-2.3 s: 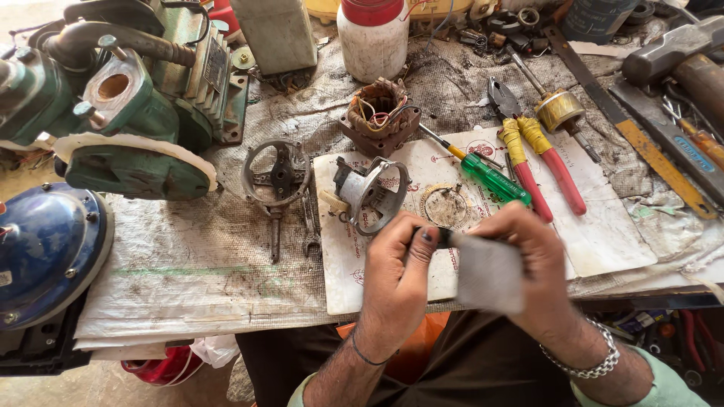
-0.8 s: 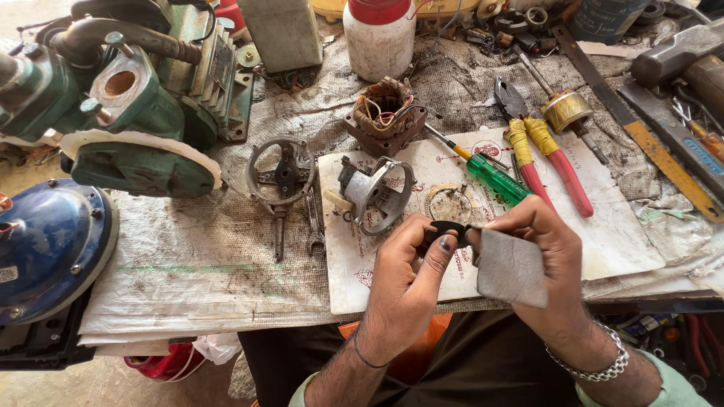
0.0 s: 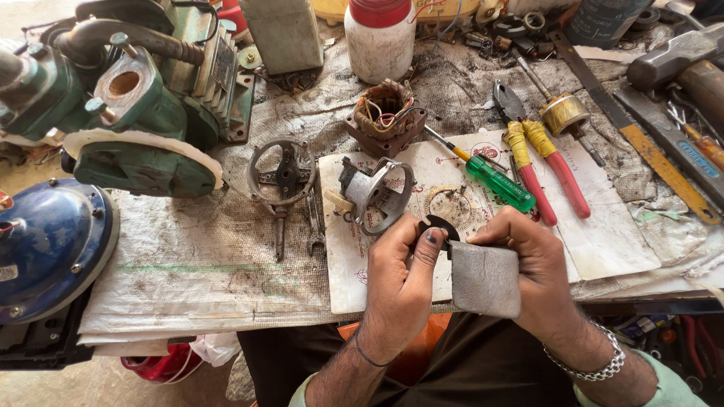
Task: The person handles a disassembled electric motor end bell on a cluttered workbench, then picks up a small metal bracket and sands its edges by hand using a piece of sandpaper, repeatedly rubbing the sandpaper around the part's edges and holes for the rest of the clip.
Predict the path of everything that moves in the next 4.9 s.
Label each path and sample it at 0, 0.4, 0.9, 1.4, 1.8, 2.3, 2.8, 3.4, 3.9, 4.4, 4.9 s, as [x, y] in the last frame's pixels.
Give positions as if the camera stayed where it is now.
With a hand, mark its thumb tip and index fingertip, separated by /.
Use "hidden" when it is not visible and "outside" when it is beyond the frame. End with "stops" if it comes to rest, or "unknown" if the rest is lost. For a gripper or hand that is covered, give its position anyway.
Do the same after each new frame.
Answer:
small black oval metal bracket: [439, 234] [438, 235] [445, 241] [450, 250] [452, 253] [451, 254] [456, 241] [456, 235] [444, 230] [437, 241] [444, 240]
piece of grey sandpaper: [484, 278] [493, 276] [502, 271] [504, 265] [521, 246] [496, 266] [533, 244] [517, 232] [515, 232] [523, 240] [494, 244]
left hand: [439, 230]/[433, 249] [440, 233]/[433, 252] [445, 235]/[431, 258] [449, 241]/[440, 261] [449, 242]/[441, 264] [450, 243]/[442, 262] [449, 246]/[463, 216] [452, 253]/[452, 204] [448, 255]/[444, 200] [435, 233]/[433, 218] [439, 239]/[434, 234]
right hand: [465, 262]/[478, 247] [469, 258]/[482, 245] [471, 257]/[483, 244] [482, 254]/[488, 245] [497, 234]/[508, 225] [483, 251]/[497, 235] [496, 229]/[509, 220] [491, 235]/[492, 223] [487, 232]/[491, 222] [490, 237]/[500, 231] [472, 242]/[483, 233]

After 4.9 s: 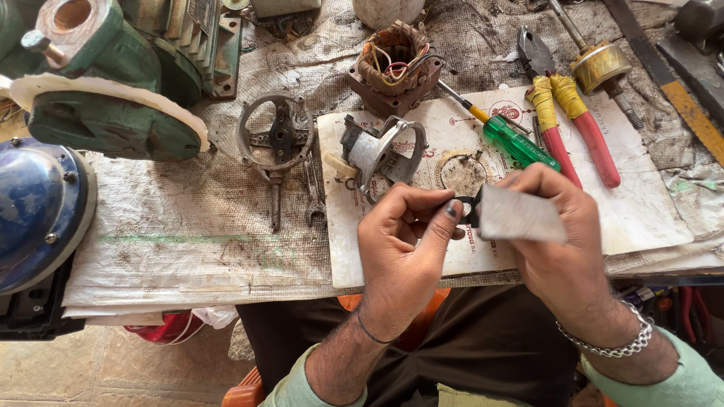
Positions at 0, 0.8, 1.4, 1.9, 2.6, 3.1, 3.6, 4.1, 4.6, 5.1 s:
small black oval metal bracket: [463, 210] [459, 213] [461, 213] [453, 215] [460, 212] [472, 210] [476, 217] [466, 215] stops
piece of grey sandpaper: [518, 215] [505, 245] [541, 209] [549, 228] [527, 251] [543, 239] [554, 235] [520, 269] [527, 262] [531, 254]
left hand: [458, 209]/[452, 203] [451, 209]/[444, 205] [451, 210]/[445, 206] [447, 209]/[439, 206] [455, 208]/[444, 207] [457, 221]/[468, 194] [466, 219]/[473, 212] [458, 215]/[461, 214] stops
right hand: [493, 213]/[506, 203] [474, 233]/[501, 221] [512, 200]/[537, 202] [493, 215]/[509, 201] [491, 221]/[511, 213] [499, 209]/[519, 197] [498, 210]/[518, 197] [491, 234]/[503, 217] [488, 229]/[505, 216] [491, 243]/[503, 217]

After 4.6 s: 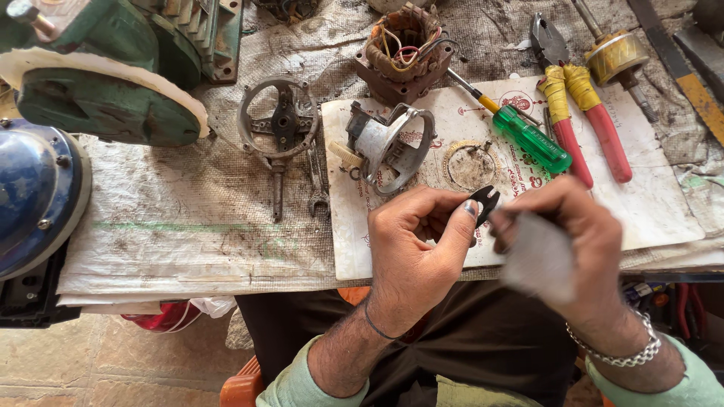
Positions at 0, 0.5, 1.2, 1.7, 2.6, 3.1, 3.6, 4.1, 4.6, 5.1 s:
small black oval metal bracket: [478, 207] [480, 207] [475, 213] [477, 213] [478, 214] [479, 216] [482, 221] [486, 224] [483, 223] [485, 218]
piece of grey sandpaper: [539, 257] [543, 248] [530, 262] [548, 243] [535, 244] [546, 233] [534, 244] [546, 231] [563, 233] [569, 257]
left hand: [473, 207]/[475, 206] [473, 208]/[475, 207] [470, 211]/[472, 213] [471, 213]/[472, 214] [471, 213]/[471, 217] [474, 214]/[475, 218] stops
right hand: [499, 221]/[517, 208] [501, 236]/[515, 210] [501, 221]/[519, 210] [509, 213]/[525, 202] [505, 211]/[529, 201] [509, 211]/[535, 199] [509, 210]/[530, 201] [510, 207]/[535, 199] [524, 202]/[546, 197] [509, 217]/[532, 206]

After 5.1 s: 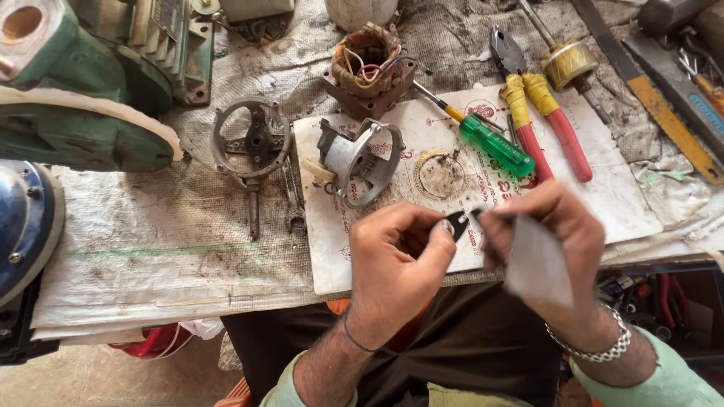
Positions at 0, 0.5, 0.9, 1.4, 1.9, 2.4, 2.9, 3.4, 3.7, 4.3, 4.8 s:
piece of grey sandpaper: [535, 259] [510, 260] [524, 227] [537, 236] [534, 242] [551, 228] [484, 230] [474, 238] [478, 244] [487, 237] [493, 238]
left hand: [445, 225]/[444, 228] [447, 227]/[443, 231] [445, 227]/[446, 231] [435, 221]/[438, 225] [447, 220]/[448, 219] [451, 248]/[437, 211] [442, 239]/[434, 225] [440, 240]/[440, 226] [443, 240]/[439, 229] [445, 239]/[441, 227] [444, 239]/[443, 219]
right hand: [478, 223]/[498, 211] [473, 225]/[488, 209] [492, 198]/[516, 197] [495, 206]/[517, 197] [494, 210]/[517, 201] [507, 199]/[526, 186] [466, 232]/[473, 206] [455, 232]/[471, 211] [455, 241]/[470, 223] [460, 240]/[472, 221] [465, 235]/[475, 218]

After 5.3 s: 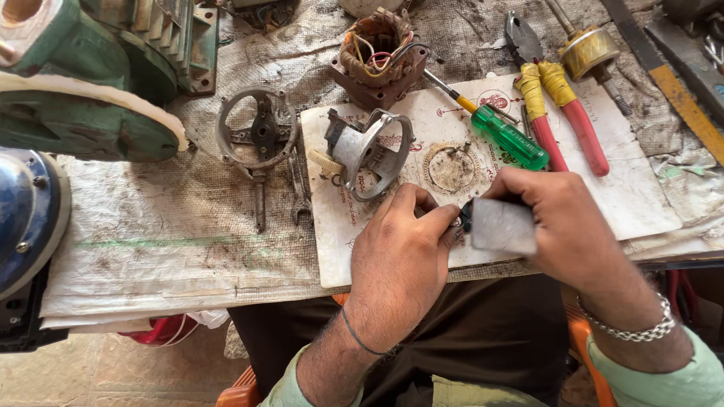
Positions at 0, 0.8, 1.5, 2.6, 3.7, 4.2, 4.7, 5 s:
piece of grey sandpaper: [501, 226] [510, 235] [495, 226] [493, 206] [498, 211] stops
left hand: [447, 234]/[456, 212] [458, 233]/[451, 213] [459, 242]/[444, 225] [449, 254]/[454, 247] [442, 249]/[452, 241] [443, 249]/[456, 232] [445, 254]/[450, 251] [446, 250]/[449, 248]
right hand: [477, 229]/[490, 214] [483, 227]/[490, 213] [480, 218]/[490, 199] [483, 208]/[492, 183] [474, 206]/[485, 186] [474, 213]/[484, 190] stops

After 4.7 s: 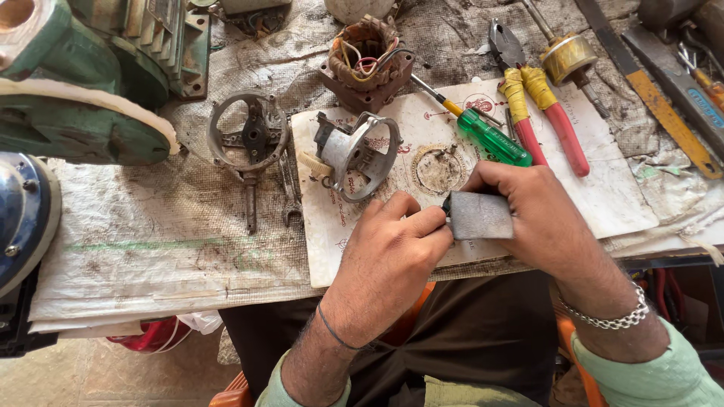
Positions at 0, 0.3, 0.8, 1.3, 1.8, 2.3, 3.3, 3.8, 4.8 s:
piece of grey sandpaper: [480, 216] [479, 215] [482, 222] [478, 214] [479, 225] [479, 217] [486, 225] [489, 237] [494, 250]
left hand: [431, 252]/[436, 249] [432, 248]/[435, 246] [431, 250]/[434, 247] [428, 250]/[436, 246] [429, 253]/[435, 252] [426, 251]/[430, 252] [438, 242]/[443, 207] [437, 246]/[439, 195] [441, 251]/[445, 188]
right hand: [462, 211]/[468, 193] [464, 214]/[469, 195] [462, 224]/[471, 201] [463, 219]/[472, 196] [464, 226]/[470, 200] [458, 217]/[471, 198] [462, 226]/[468, 217] [468, 231]/[472, 217] [467, 240]/[469, 227]

